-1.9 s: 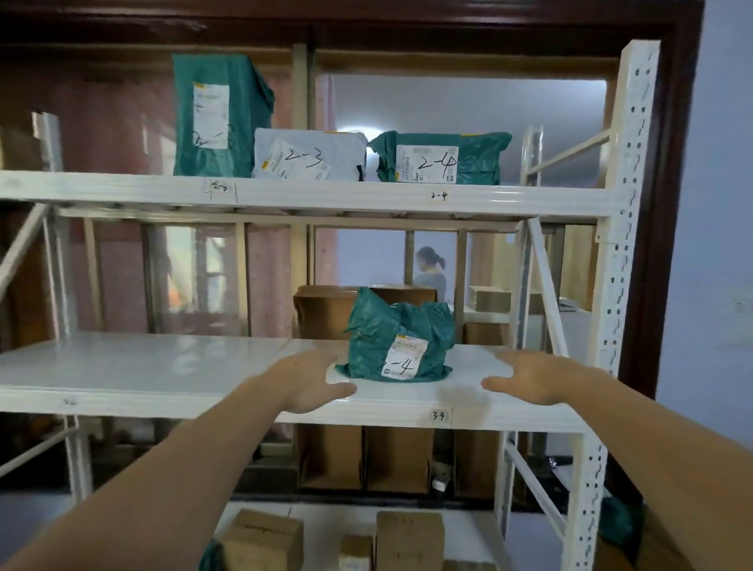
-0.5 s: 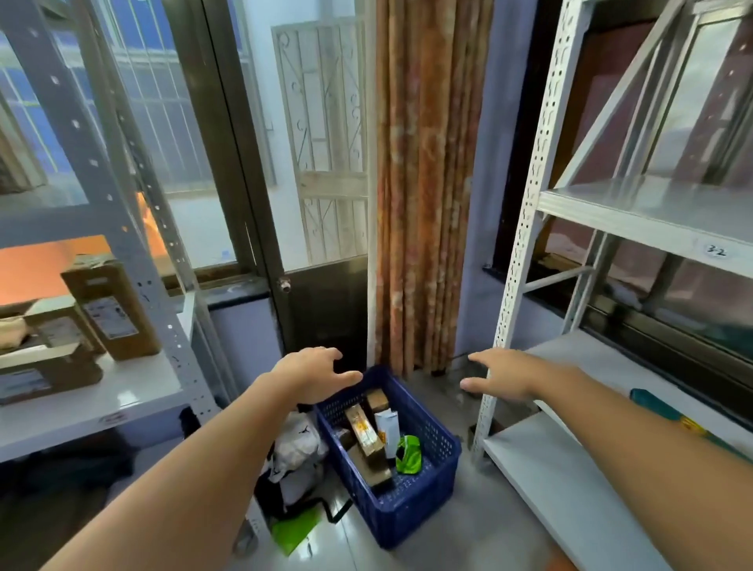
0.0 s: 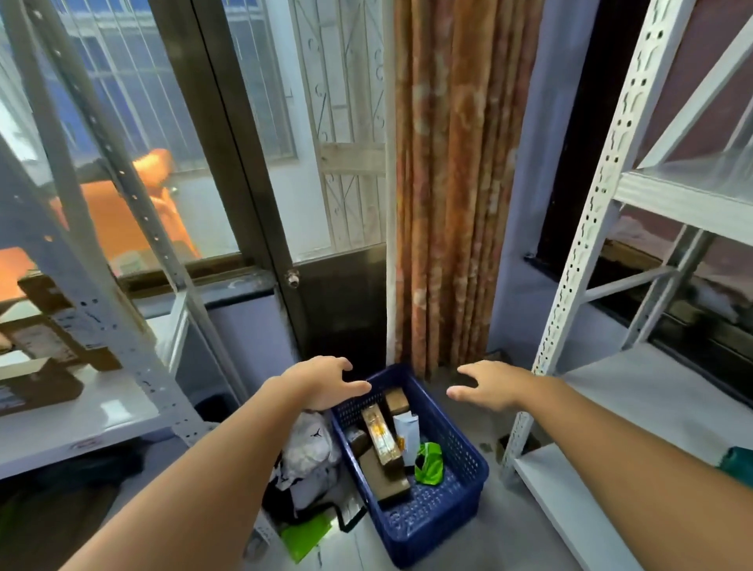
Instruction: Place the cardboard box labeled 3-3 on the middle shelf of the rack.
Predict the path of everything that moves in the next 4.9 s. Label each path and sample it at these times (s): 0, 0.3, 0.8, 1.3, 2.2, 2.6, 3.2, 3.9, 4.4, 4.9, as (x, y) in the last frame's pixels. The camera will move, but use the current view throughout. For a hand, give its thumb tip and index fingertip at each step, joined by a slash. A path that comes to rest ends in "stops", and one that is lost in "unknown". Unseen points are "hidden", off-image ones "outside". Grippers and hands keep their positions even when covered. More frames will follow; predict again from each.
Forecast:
tall cardboard box labeled 3-3: (381, 436) (381, 436) (381, 436) (381, 436) (386, 433) (396, 368) (431, 191) (541, 234) outside hidden
left hand: (370, 383)/(349, 363) (388, 364)/(371, 353) (377, 340)/(368, 336) (384, 378)/(377, 375) (377, 398)/(375, 400) (388, 338)/(392, 335) (432, 198)/(426, 194) (530, 252)/(560, 232) outside unknown
right hand: (446, 389)/(460, 363) (448, 373)/(459, 356) (423, 351)/(437, 346) (408, 397)/(421, 398) (405, 436)/(403, 457) (405, 378)/(418, 391) (428, 216)/(433, 226) (544, 246)/(551, 262) outside unknown

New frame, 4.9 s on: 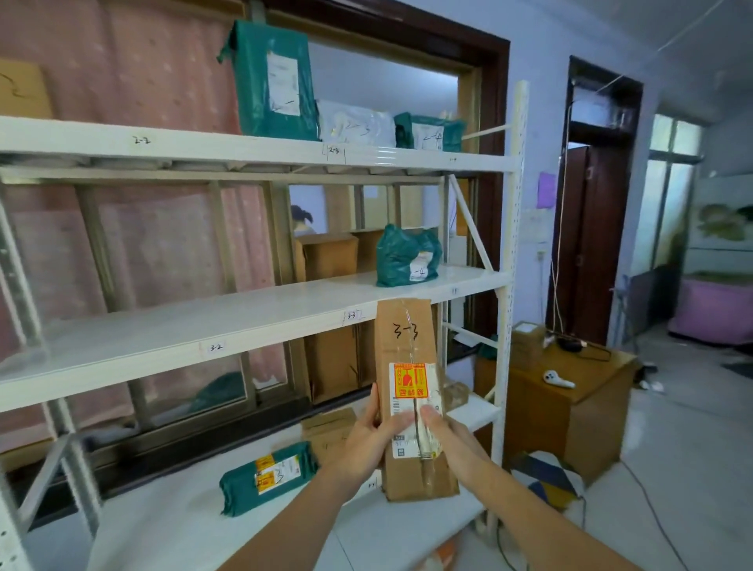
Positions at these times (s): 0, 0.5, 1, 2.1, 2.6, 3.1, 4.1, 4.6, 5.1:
tall cardboard box labeled 3-3: (413, 398) (381, 318) (323, 253) (299, 256) (294, 257) stops
left hand: (414, 414)/(400, 388) (385, 334)/(371, 312) (327, 272)/(308, 249) (304, 272)/(290, 255) (298, 273)/(280, 256) (297, 274)/(280, 255) (307, 304)/(285, 299) (337, 327)/(305, 316) (348, 376)/(313, 370)
right hand: (420, 406)/(412, 412) (387, 325)/(383, 339) (329, 266)/(325, 267) (303, 293)/(299, 277) (299, 291)/(296, 276) (298, 291)/(296, 276) (338, 288)/(343, 285) (373, 307)/(368, 295) (378, 351)/(363, 340)

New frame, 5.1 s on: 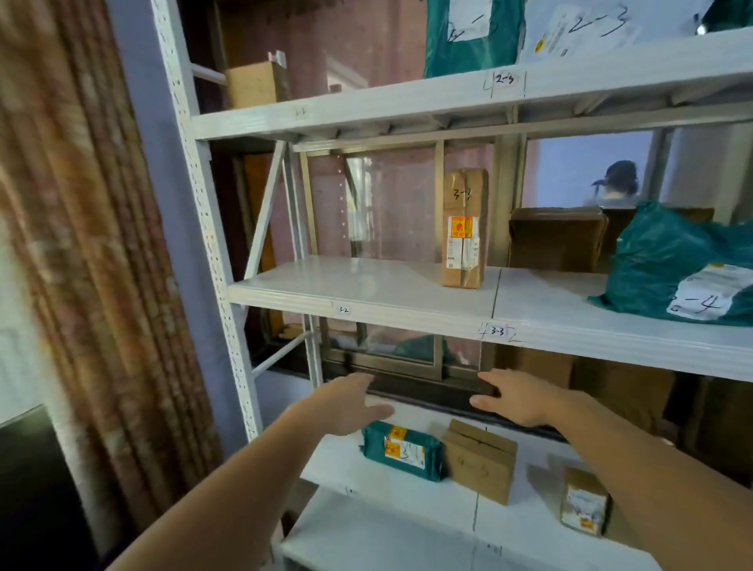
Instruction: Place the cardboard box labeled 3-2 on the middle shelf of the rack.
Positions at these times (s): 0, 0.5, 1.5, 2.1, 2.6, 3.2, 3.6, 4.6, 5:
flat cardboard box labeled 3-2: hidden outside outside outside outside outside outside (53, 368) (70, 318)
left hand: (393, 407)/(375, 377) (118, 554)/(87, 550) (90, 550)/(61, 568) (58, 548)/(39, 559) outside outside outside outside/(1, 366) (5, 300)/(27, 309)
right hand: (471, 399)/(477, 372) (229, 500)/(242, 465) (176, 499)/(190, 482) (138, 509)/(157, 503) outside/(156, 563) outside outside (93, 335)/(108, 338) (113, 291)/(126, 286)

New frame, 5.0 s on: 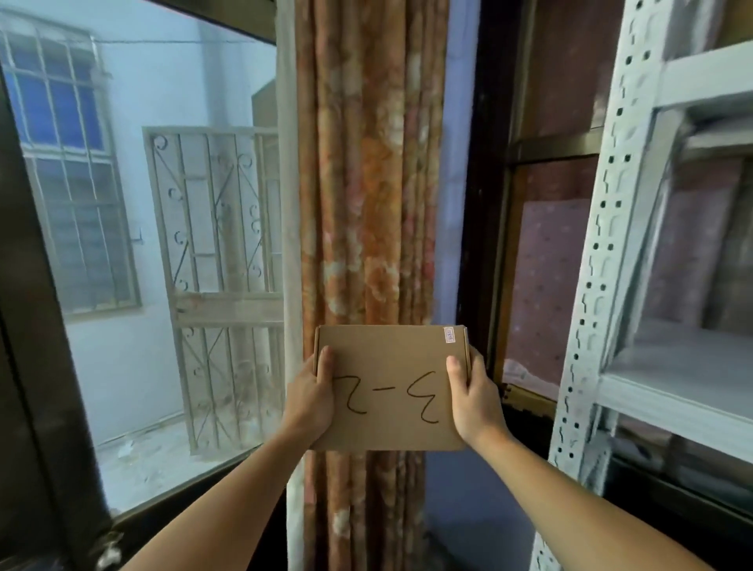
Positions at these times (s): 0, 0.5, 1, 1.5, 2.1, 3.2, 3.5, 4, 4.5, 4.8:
flat cardboard box labeled 3-2: (392, 387) (507, 461) outside hidden hidden outside outside outside outside outside
left hand: (326, 347)/(335, 356) (431, 377)/(440, 385) outside/(740, 568) outside unknown
right hand: (453, 357)/(456, 346) (614, 454)/(613, 448) unknown

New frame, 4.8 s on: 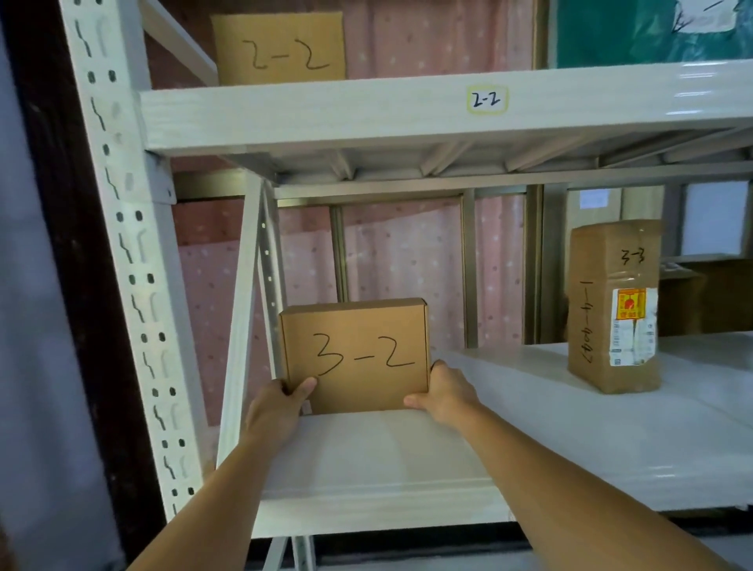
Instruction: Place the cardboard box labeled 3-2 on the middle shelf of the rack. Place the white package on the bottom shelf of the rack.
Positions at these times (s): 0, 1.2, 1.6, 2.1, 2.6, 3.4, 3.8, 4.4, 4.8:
left hand: (309, 374)/(299, 398) (400, 544)/(349, 481) outside outside unknown
right hand: (402, 399)/(428, 381) (568, 515)/(559, 456) outside outside unknown

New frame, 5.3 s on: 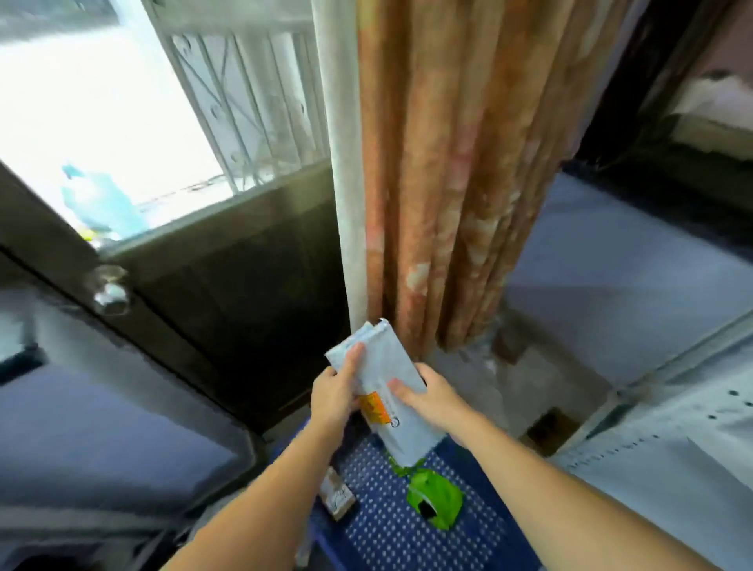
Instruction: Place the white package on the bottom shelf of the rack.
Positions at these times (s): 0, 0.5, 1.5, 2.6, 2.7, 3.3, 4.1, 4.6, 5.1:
white package labeled 4-2: (386, 393) outside hidden hidden hidden hidden hidden hidden hidden
left hand: (366, 347)/(366, 364) outside unknown
right hand: (387, 382)/(397, 378) outside/(598, 26) unknown

